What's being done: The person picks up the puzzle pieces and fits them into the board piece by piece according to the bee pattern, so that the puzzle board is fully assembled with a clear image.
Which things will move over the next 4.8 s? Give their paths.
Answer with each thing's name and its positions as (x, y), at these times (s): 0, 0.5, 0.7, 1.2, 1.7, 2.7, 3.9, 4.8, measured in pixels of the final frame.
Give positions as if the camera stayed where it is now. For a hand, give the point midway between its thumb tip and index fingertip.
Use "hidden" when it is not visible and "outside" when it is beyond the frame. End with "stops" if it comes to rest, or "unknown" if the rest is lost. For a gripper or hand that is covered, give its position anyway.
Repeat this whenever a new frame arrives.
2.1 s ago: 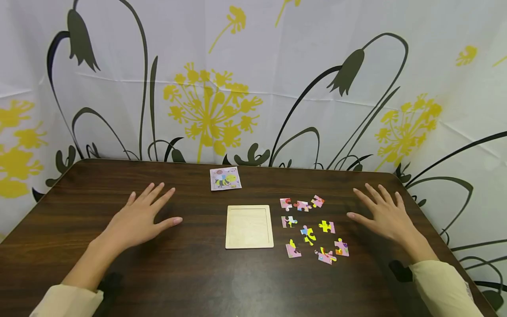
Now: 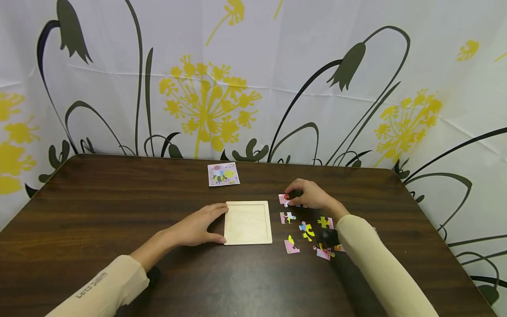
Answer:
pink corner puzzle piece with red patch: (284, 200) (284, 200) (284, 200) (284, 198) (284, 198) (268, 200) (235, 211) (233, 211)
right hand: (277, 198) (276, 199) (276, 199) (276, 199) (276, 199) (261, 200) (230, 210) (229, 210)

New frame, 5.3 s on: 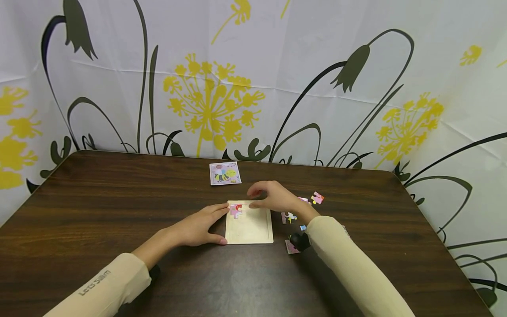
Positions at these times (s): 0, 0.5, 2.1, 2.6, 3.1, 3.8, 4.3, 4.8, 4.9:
pink edge puzzle piece with red tab: (303, 200) hidden (300, 202) (300, 202) (299, 201) (286, 196) (269, 197) (252, 206) (250, 207)
right hand: (239, 200) (267, 195) (293, 202) (293, 203) (292, 202) (280, 198) (263, 199) (248, 206) (246, 207)

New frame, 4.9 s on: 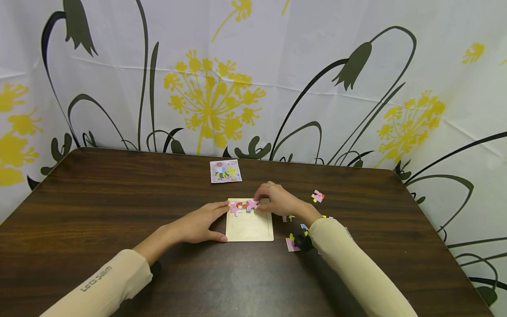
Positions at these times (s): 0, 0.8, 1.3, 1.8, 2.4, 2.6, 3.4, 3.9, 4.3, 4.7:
right hand: (246, 205) (241, 207) (241, 207) (240, 208) (238, 208) (239, 208) (254, 198) (285, 192) (303, 192) (309, 196)

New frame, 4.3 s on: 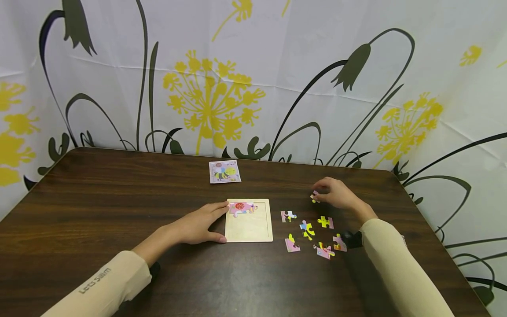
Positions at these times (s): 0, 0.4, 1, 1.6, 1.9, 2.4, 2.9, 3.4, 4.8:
pink corner puzzle piece with yellow tab: (316, 196) (317, 196) (316, 197) (317, 198) (317, 198) (316, 199) (317, 200) (310, 195) (265, 206)
right hand: (302, 193) (308, 196) (307, 198) (308, 198) (308, 199) (307, 200) (307, 200) (301, 196) (256, 205)

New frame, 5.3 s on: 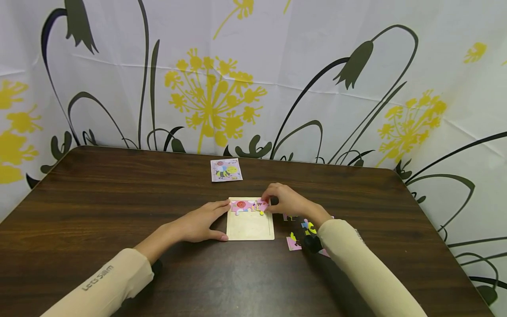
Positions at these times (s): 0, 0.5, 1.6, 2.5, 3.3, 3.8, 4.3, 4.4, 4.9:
right hand: (253, 205) (253, 206) (252, 206) (251, 206) (253, 207) (264, 204) (278, 213) stops

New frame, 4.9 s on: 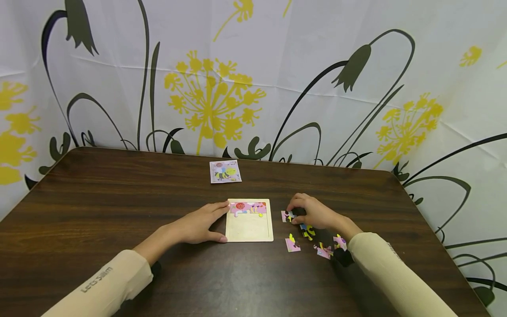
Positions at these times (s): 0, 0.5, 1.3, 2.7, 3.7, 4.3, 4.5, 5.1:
pink, black and white edge puzzle piece: (288, 216) (289, 216) (287, 216) (253, 216) (237, 218) stops
right hand: (279, 217) (278, 216) (278, 216) (247, 215) (229, 219) stops

